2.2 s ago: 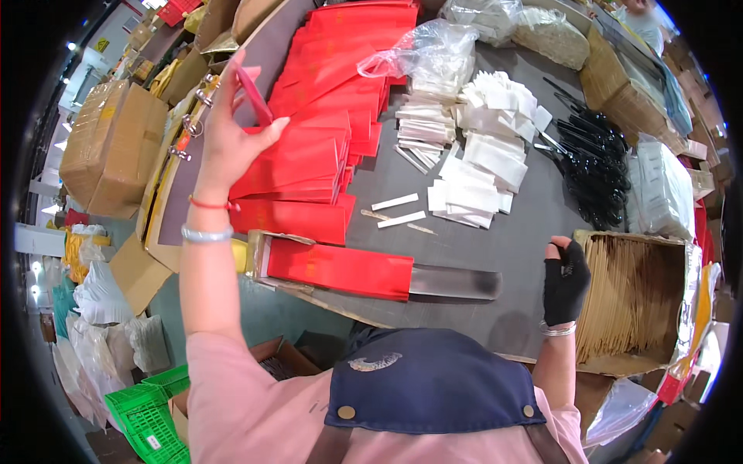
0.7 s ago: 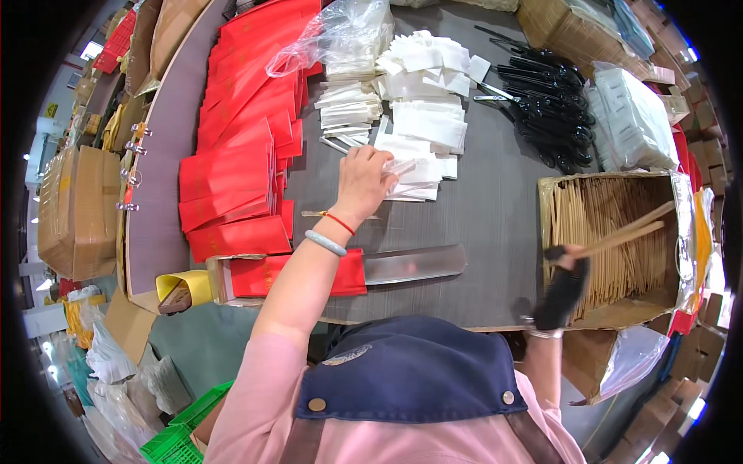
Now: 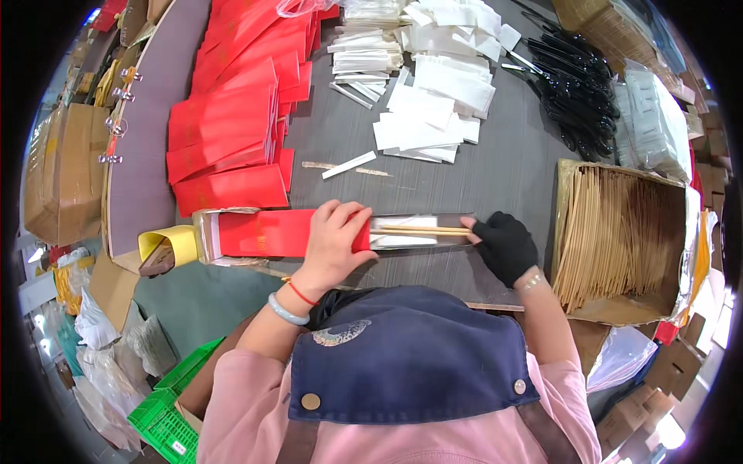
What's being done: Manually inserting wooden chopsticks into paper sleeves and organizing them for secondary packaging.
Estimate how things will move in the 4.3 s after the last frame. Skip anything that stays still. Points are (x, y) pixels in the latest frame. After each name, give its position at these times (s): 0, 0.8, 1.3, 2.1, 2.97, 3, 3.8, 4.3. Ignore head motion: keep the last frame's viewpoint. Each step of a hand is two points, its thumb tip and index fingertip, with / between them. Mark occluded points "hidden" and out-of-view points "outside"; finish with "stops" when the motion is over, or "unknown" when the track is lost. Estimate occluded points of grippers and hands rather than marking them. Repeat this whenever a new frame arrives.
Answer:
curved metal insertion guide: (423, 232) (459, 206) (447, 231) (429, 230) stops
red paper sleeve: (306, 232) (267, 186) (218, 148) stops
pair of wooden chopsticks: hidden hidden hidden hidden (584, 216) (558, 218) (425, 225) hidden
folded white napkin: hidden hidden hidden hidden (421, 113) (422, 114) (420, 229) hidden
left hand: (371, 254)/(370, 210) (336, 201)/(346, 194) (373, 228)/(331, 180) (346, 166)/(346, 162) (399, 130)/(393, 121) (403, 133)/(396, 124) (390, 253)/(396, 206) (371, 241)/(387, 231)
right hand: (473, 237)/(466, 222) (449, 235)/(466, 192) (444, 251)/(454, 213) (593, 254)/(599, 251) (545, 229)/(542, 221) (525, 226)/(524, 218) (472, 226)/(473, 220) (435, 252)/(441, 214)

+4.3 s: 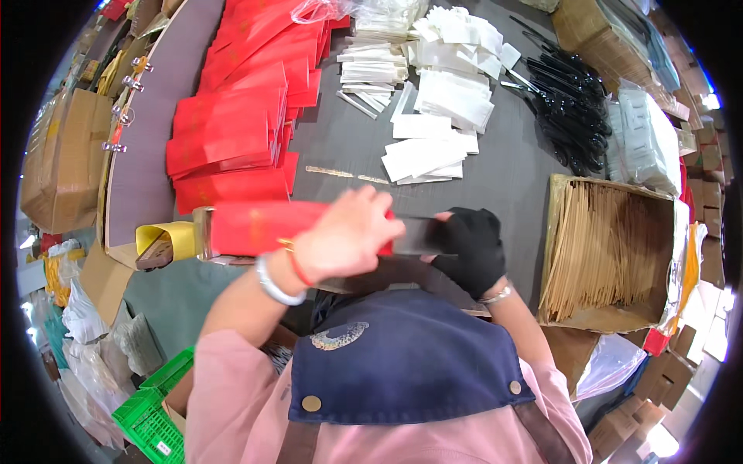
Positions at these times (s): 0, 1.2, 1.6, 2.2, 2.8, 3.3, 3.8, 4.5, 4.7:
curved metal insertion guide: (423, 235) (448, 241) (446, 250) (411, 242) (434, 236) stops
red paper sleeve: (296, 229) (221, 159) stops
red paper sleeve: hidden (294, 233) (294, 233) (297, 232) (325, 232) stops
pair of wooden chopsticks: hidden hidden hidden hidden hidden hidden hidden (612, 253) (503, 208)
folded white napkin: hidden (423, 126) (423, 126) (423, 126) (423, 126) (423, 126) (428, 125) (433, 170) (417, 238)
bunch of white wrapped toothpicks: hidden hidden hidden (364, 102) (368, 110) (365, 148) stops
left hand: (370, 245)/(386, 237) (380, 239)/(341, 186) (379, 243)/(341, 185) (379, 241)/(340, 183) (377, 142)/(378, 114) (396, 107)/(388, 103) (408, 122)/(402, 116) (408, 181)/(397, 173) (396, 249)/(400, 230)
right hand: (431, 260)/(439, 222) (450, 265)/(461, 227) (446, 272)/(454, 233) (412, 264)/(422, 226) (460, 235)/(472, 209) (481, 234)/(494, 211) (581, 258)/(592, 254) (595, 275)/(599, 274) (537, 244)/(536, 227)

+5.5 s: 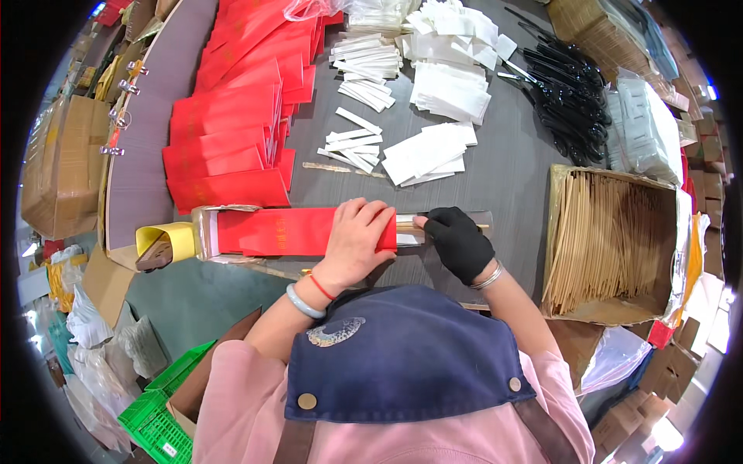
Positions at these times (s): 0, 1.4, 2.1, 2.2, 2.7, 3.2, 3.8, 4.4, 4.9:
curved metal insertion guide: (438, 227) (442, 238) (399, 234) (399, 232) (440, 232) stops
red paper sleeve: (311, 231) (214, 160) stops
red paper sleeve: hidden (291, 232) (291, 230) (313, 227) (313, 227) (313, 227) (313, 227) (301, 233) (318, 232)
pair of wooden chopsticks: hidden hidden hidden hidden hidden hidden (633, 246) (436, 233) (413, 235)
folded white napkin: hidden hidden hidden hidden (420, 153) (427, 156) (433, 213) (418, 238) (413, 227)
left hand: (386, 254)/(392, 210) (377, 232)/(336, 185) (375, 228)/(337, 180) (368, 211)/(341, 168) (363, 142)/(359, 141) (410, 169)/(404, 150) (411, 219)/(407, 205) (370, 258)/(373, 214) (392, 255)/(404, 210)
right hand: (431, 236)/(417, 222) (446, 259)/(460, 221) (397, 257)/(409, 220) (408, 249)/(421, 212) (584, 260)/(591, 261) (584, 260)/(585, 266) (608, 270)/(603, 274) (479, 246)/(475, 229) (424, 238)/(429, 223)

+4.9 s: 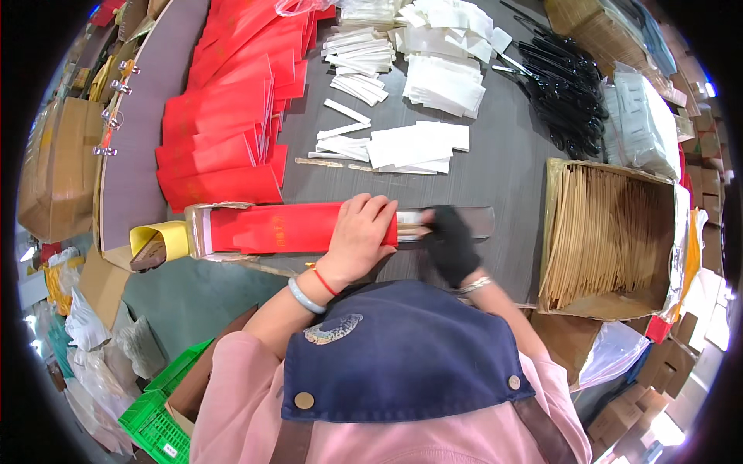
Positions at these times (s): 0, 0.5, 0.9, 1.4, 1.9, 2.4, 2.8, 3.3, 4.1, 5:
curved metal insertion guide: (439, 224) (446, 203) (441, 226) (392, 228) (422, 228) stops
red paper sleeve: (311, 227) (223, 152) (212, 149) stops
wooden chopstick: hidden hidden hidden hidden hidden (609, 237) (495, 194) (486, 208) (545, 232) hidden
wooden chopstick: hidden hidden hidden hidden hidden (615, 235) (502, 187) (504, 194) (538, 351) hidden
folded white napkin: hidden hidden hidden hidden (420, 146) (420, 148) (426, 217) (416, 229) (411, 222) (416, 227)
left hand: (387, 250)/(398, 204) (280, 161)/(288, 151) (370, 229)/(329, 181) (358, 196)/(337, 157) (338, 153)/(334, 150) (401, 161)/(397, 144) (400, 226)/(406, 206) (386, 237)/(387, 232) (393, 229)/(396, 215) (364, 246)/(366, 208)
right hand: (419, 232)/(424, 217) (446, 233)/(467, 195) (441, 249)/(456, 210) (399, 240)/(410, 193) (582, 259)/(588, 260) (593, 265)/(596, 267) (521, 231)/(520, 224) (508, 246)/(496, 242) (516, 377)/(518, 376) (495, 246)/(487, 232)

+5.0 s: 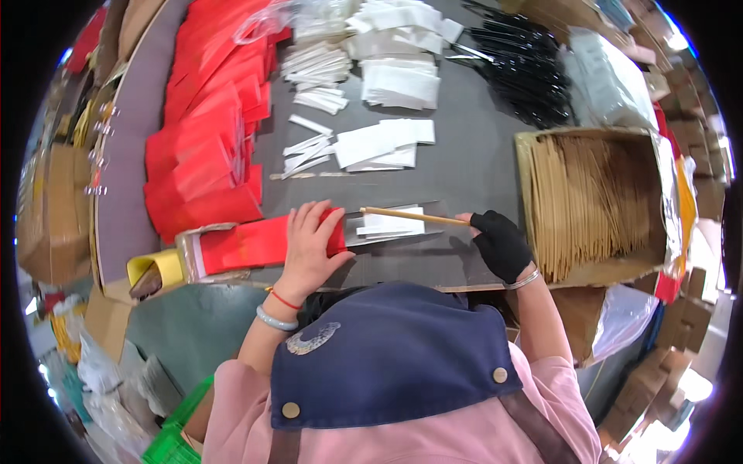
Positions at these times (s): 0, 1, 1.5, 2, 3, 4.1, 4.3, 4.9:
curved metal insertion guide: (395, 224) (396, 225) (422, 192) (404, 216) (386, 221) (365, 219) stops
red paper sleeve: (269, 242) (291, 240) (190, 182) stops
folded white napkin: hidden hidden hidden hidden hidden (366, 145) (365, 146) (381, 225)
left hand: (345, 249)/(339, 211) (363, 249)/(373, 235) (348, 226)/(334, 193) (336, 234)/(296, 199) (338, 231)/(298, 197) (309, 156)/(305, 153) (347, 161)/(337, 147) (361, 236)/(359, 217)
right hand: (475, 228)/(464, 215) (402, 249)/(404, 204) (416, 221)/(435, 181) (417, 238)/(423, 197) (425, 242)/(422, 205) (572, 225)/(582, 225) (568, 229)/(573, 229) (479, 205)/(473, 192)

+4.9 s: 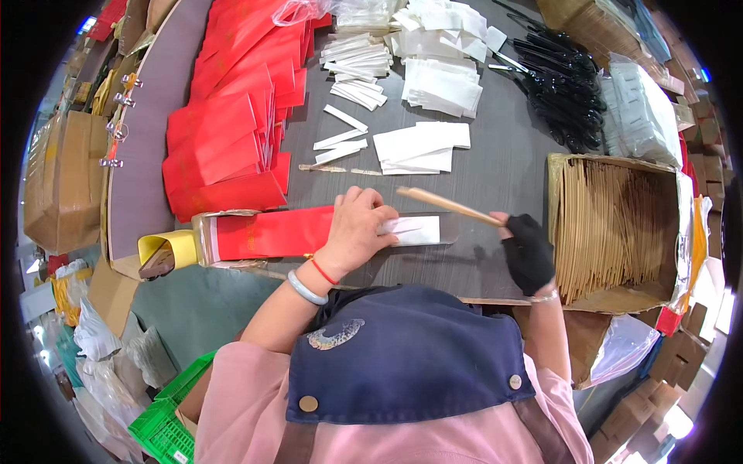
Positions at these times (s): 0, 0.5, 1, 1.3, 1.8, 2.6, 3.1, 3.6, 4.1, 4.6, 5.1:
curved metal insertion guide: (416, 231) (416, 231) (410, 229) (442, 214) (424, 235) (417, 229) (417, 229) (417, 229) (417, 229) (427, 226) (452, 213)
red paper sleeve: (290, 232) (302, 235) (288, 231) (212, 162) (212, 162) (212, 162) (212, 162) (212, 162) (212, 162) (212, 162) hidden
red paper sleeve: hidden hidden hidden (286, 234) (286, 234) (286, 234) (286, 234) (286, 234) (290, 234) (305, 231) (209, 136)
pair of wooden chopsticks: (454, 206) (412, 225) hidden hidden hidden hidden hidden hidden hidden hidden hidden
pair of wooden chopsticks: hidden hidden hidden hidden hidden hidden (611, 219) (485, 195) (410, 230) hidden hidden
folded white napkin: (411, 230) (395, 231) hidden hidden hidden hidden hidden hidden hidden hidden hidden
folded white napkin: hidden hidden hidden hidden hidden (409, 144) (423, 146) (419, 220) (397, 231) hidden hidden
left hand: (389, 238)/(390, 219) (384, 256)/(387, 212) (368, 238)/(380, 230) (311, 183)/(295, 154) (364, 231)/(321, 188) (384, 159)/(380, 152) (396, 157)/(391, 137) (387, 222)/(390, 207) (365, 256)/(367, 213) (381, 250)/(401, 220) (322, 188)/(301, 154)
right hand: (509, 224)/(506, 210) (451, 228)/(450, 218) (419, 253)/(426, 212) (449, 238)/(463, 199) (424, 256)/(429, 216) (585, 255)/(590, 257) (593, 259)/(597, 259) (522, 233)/(520, 216) (459, 235)/(454, 224) (400, 251)/(408, 217) (450, 238)/(464, 200)

